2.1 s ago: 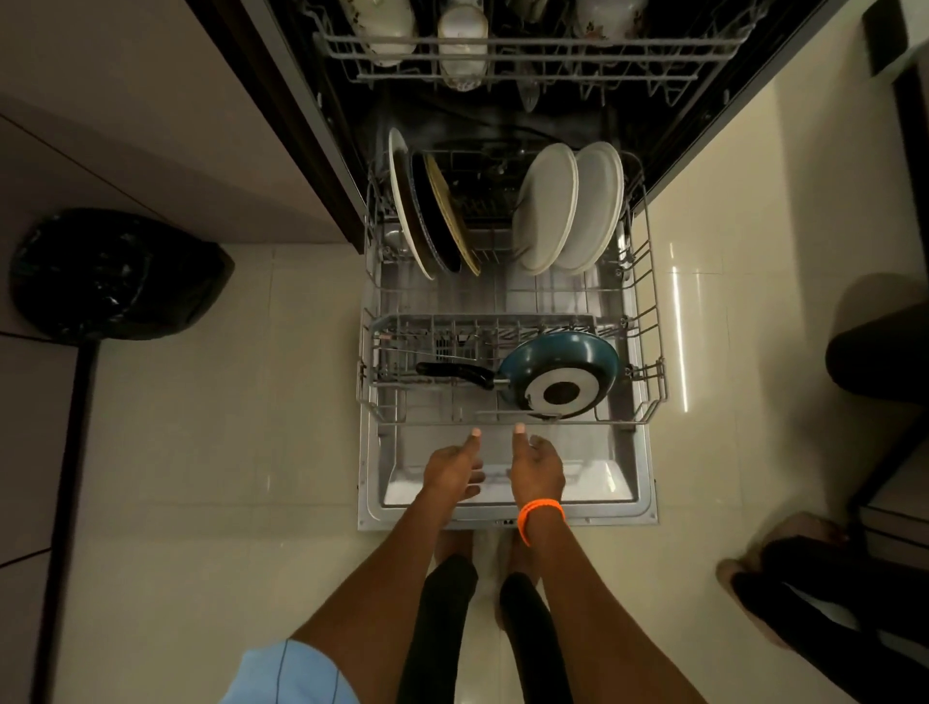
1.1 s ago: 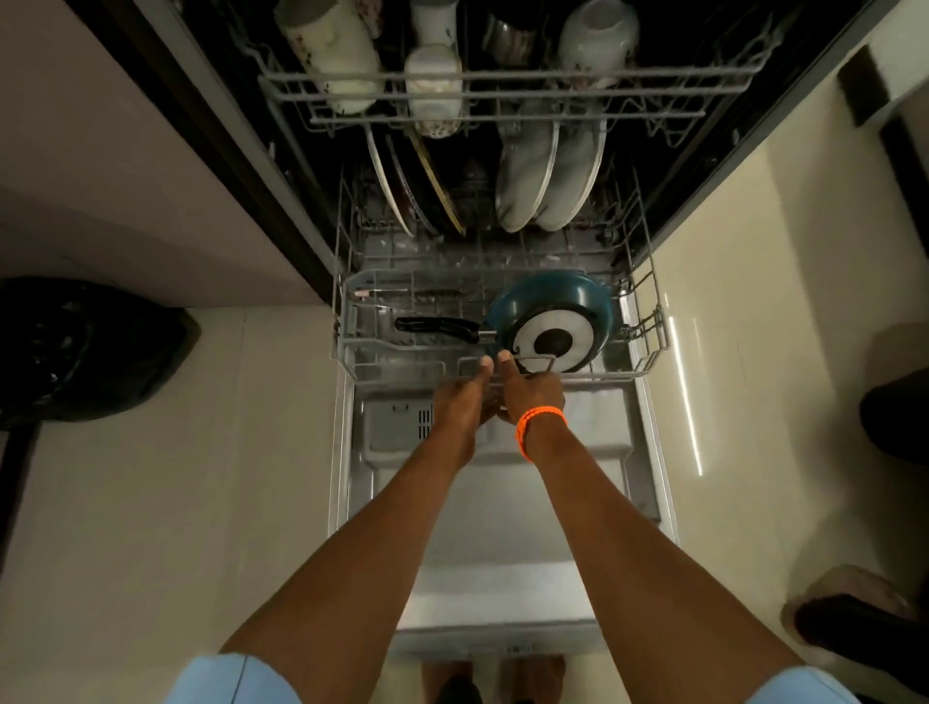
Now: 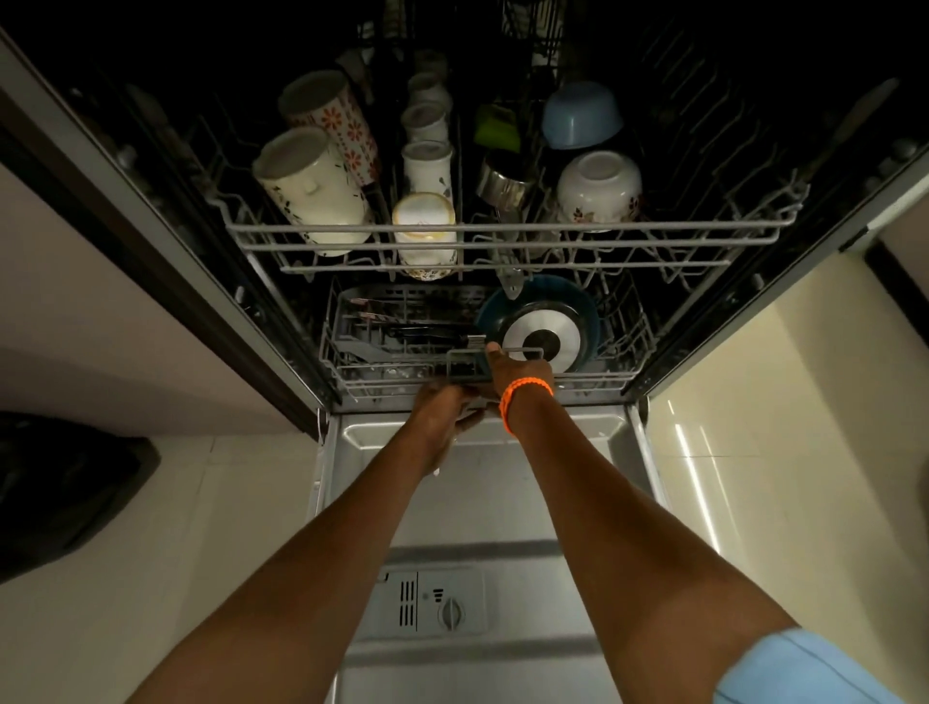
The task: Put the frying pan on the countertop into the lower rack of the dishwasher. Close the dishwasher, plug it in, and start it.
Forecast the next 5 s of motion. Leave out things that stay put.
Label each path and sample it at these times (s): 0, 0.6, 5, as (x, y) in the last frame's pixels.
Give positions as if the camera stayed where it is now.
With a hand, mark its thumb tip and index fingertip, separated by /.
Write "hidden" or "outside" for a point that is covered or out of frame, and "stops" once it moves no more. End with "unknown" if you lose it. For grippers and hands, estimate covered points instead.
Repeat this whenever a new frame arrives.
lower dishwasher wire rack: (482, 331) (488, 349) hidden
silver dishwasher door: (486, 573) (486, 573) outside
left hand: (481, 394)/(494, 377) outside outside
right hand: (490, 337)/(508, 358) outside unknown

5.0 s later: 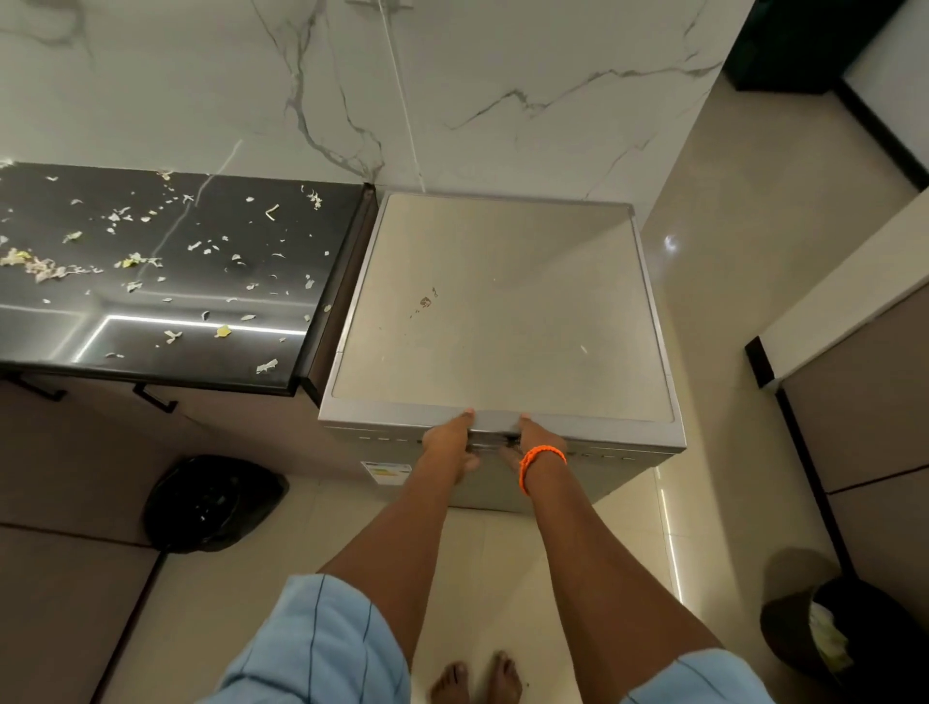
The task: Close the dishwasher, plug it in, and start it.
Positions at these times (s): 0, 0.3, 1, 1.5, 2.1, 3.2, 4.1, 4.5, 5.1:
silver dishwasher door: (491, 467) (466, 485) stops
left hand: (480, 415)/(468, 436) (477, 408)/(452, 421) (400, 142)/(399, 152) (377, 46)/(368, 21) (370, 33)/outside (366, 144)/(368, 121) (354, 376)/(331, 355) (367, 452)/(364, 448) (384, 452)/(375, 441)

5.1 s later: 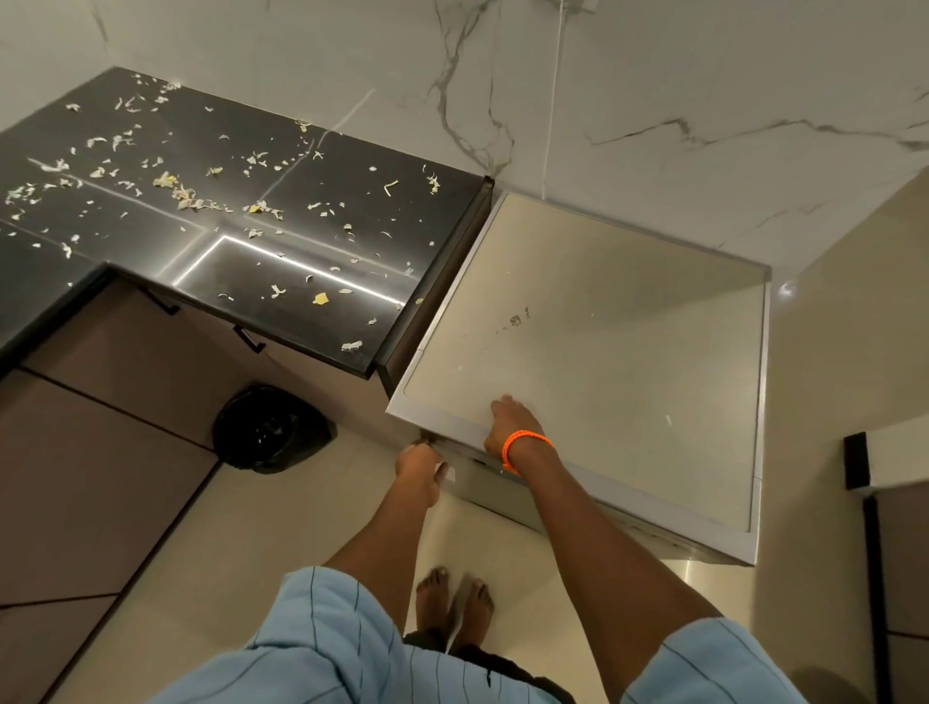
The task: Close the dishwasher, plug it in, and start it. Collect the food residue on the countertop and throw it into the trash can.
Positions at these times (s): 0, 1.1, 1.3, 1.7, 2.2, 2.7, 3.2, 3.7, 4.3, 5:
white and yellow food scraps: (189, 197) (189, 197) (189, 197) (189, 197) (189, 197) (236, 207) (255, 207) (261, 217) (262, 214) (269, 224)
left hand: (437, 459)/(431, 444) (361, 423)/(364, 432) (346, 409)/(355, 413) (329, 379)/(330, 347) (363, 364)/(373, 332) (362, 302)/(358, 273) (399, 320)/(408, 290) (310, 251)/(307, 228) (314, 302)/(336, 275) (296, 300)/(315, 271)
right hand: (496, 436)/(496, 406) (479, 408)/(472, 389) (447, 396)/(445, 375) (374, 361)/(385, 332) (396, 307)/(412, 279) (418, 301)/(413, 296) (423, 285)/(419, 287) (381, 256)/(405, 250) (371, 224)/(386, 229) (321, 204)/(331, 206)

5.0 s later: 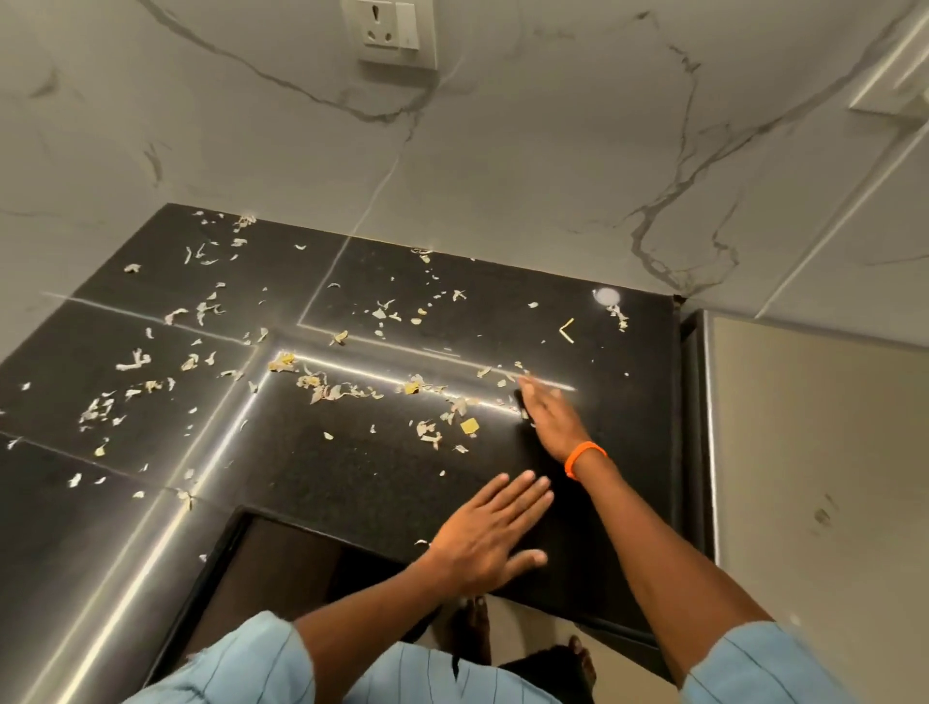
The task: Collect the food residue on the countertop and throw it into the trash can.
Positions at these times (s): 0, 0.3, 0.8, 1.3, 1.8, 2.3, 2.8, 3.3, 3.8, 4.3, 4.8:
white and yellow food scraps: (414, 392) (413, 389) (412, 399) (418, 392) (420, 393) (414, 394) (411, 393) (411, 394) (410, 395) (413, 392) (390, 401)
left hand: (541, 547)/(543, 489) (463, 449)/(452, 406) (492, 563)/(502, 505) (407, 433)/(392, 390) (498, 502)/(491, 449) (491, 423)/(468, 377) (488, 412)/(466, 369) (488, 413)/(467, 370) (486, 414)/(466, 371) (483, 413)/(457, 368) (420, 464)/(397, 415)
right hand: (526, 389)/(521, 378) (582, 409)/(604, 392) (516, 389)/(525, 371) (491, 474)/(536, 442) (543, 407)/(559, 378) (588, 383)/(631, 368) (596, 337)/(633, 318) (500, 335)/(514, 307) (509, 309)/(534, 288) (524, 343)/(555, 328) (395, 350)/(412, 333)

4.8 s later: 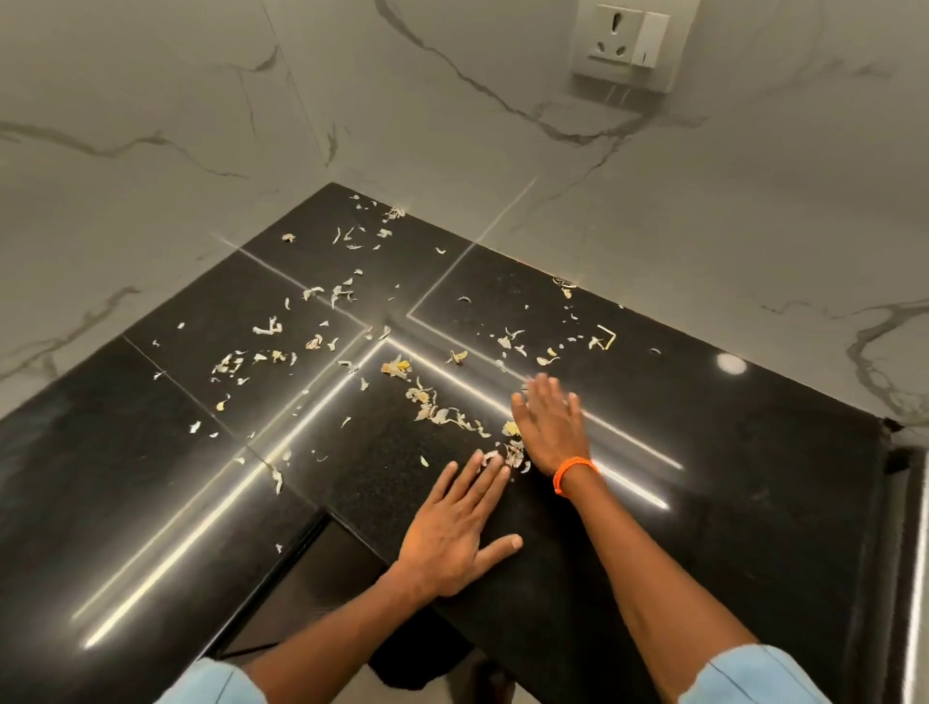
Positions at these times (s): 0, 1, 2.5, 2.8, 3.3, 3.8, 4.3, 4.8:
white and yellow food scraps: (486, 431) (451, 416) (396, 388) (394, 378) (403, 384) (405, 382) (414, 392) (414, 390)
left hand: (517, 534)/(503, 467) (447, 501)/(434, 448) (367, 415)/(350, 377) (372, 419)/(361, 381) stops
right hand: (519, 394)/(537, 376) (533, 434)/(575, 412) (494, 438)/(546, 428) (377, 396)/(419, 373) (621, 363)/(672, 359) (464, 357)/(491, 327) (575, 319)/(615, 307) (532, 314)/(559, 292)

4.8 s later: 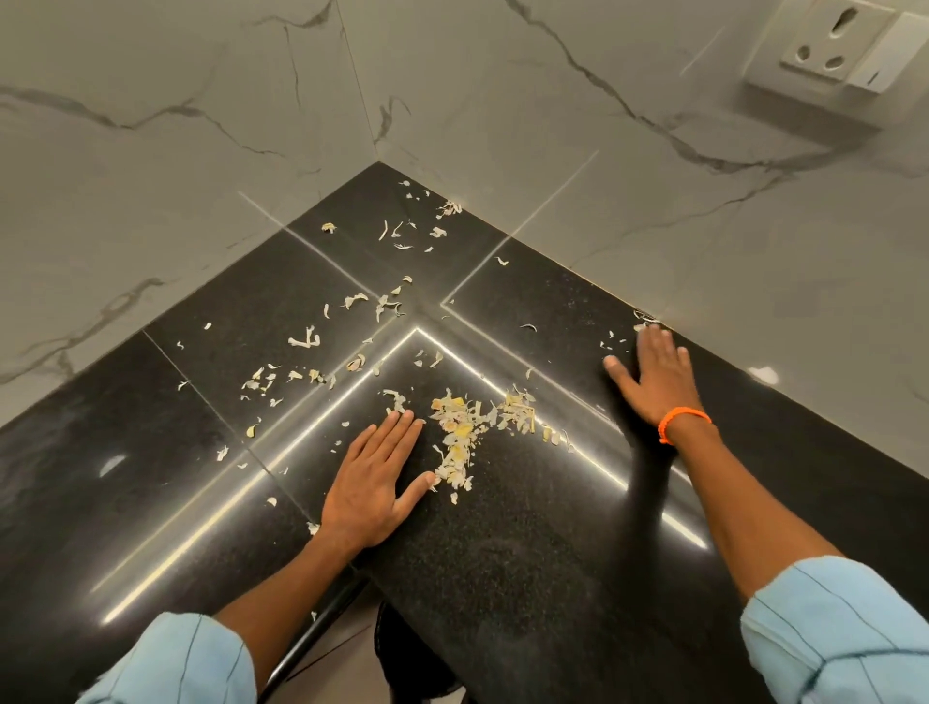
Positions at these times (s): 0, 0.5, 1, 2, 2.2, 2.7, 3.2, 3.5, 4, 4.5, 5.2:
white and yellow food scraps: (464, 427) (463, 428) (464, 428) (458, 434) (441, 416) (425, 431) (396, 427) (403, 423) (372, 426) (384, 422) (386, 421)
left hand: (430, 471)/(415, 417) (428, 468)/(415, 417) (427, 468)/(414, 417) (425, 468)/(411, 417) (424, 467)/(411, 418) (397, 455)/(382, 408) (340, 596)/(323, 516) (361, 475)/(353, 424) (175, 496)/(155, 463) (140, 528)/(122, 495) (193, 499)/(170, 468)
right hand: (613, 360)/(643, 331) (589, 319)/(609, 299) (514, 344)/(527, 304) (505, 434)/(542, 407) (428, 417)/(462, 384) (421, 480)/(467, 444) (427, 465)/(472, 446) (439, 536)/(497, 522) (265, 508)/(304, 448) (271, 488)/(290, 436) (296, 474)/(321, 426)

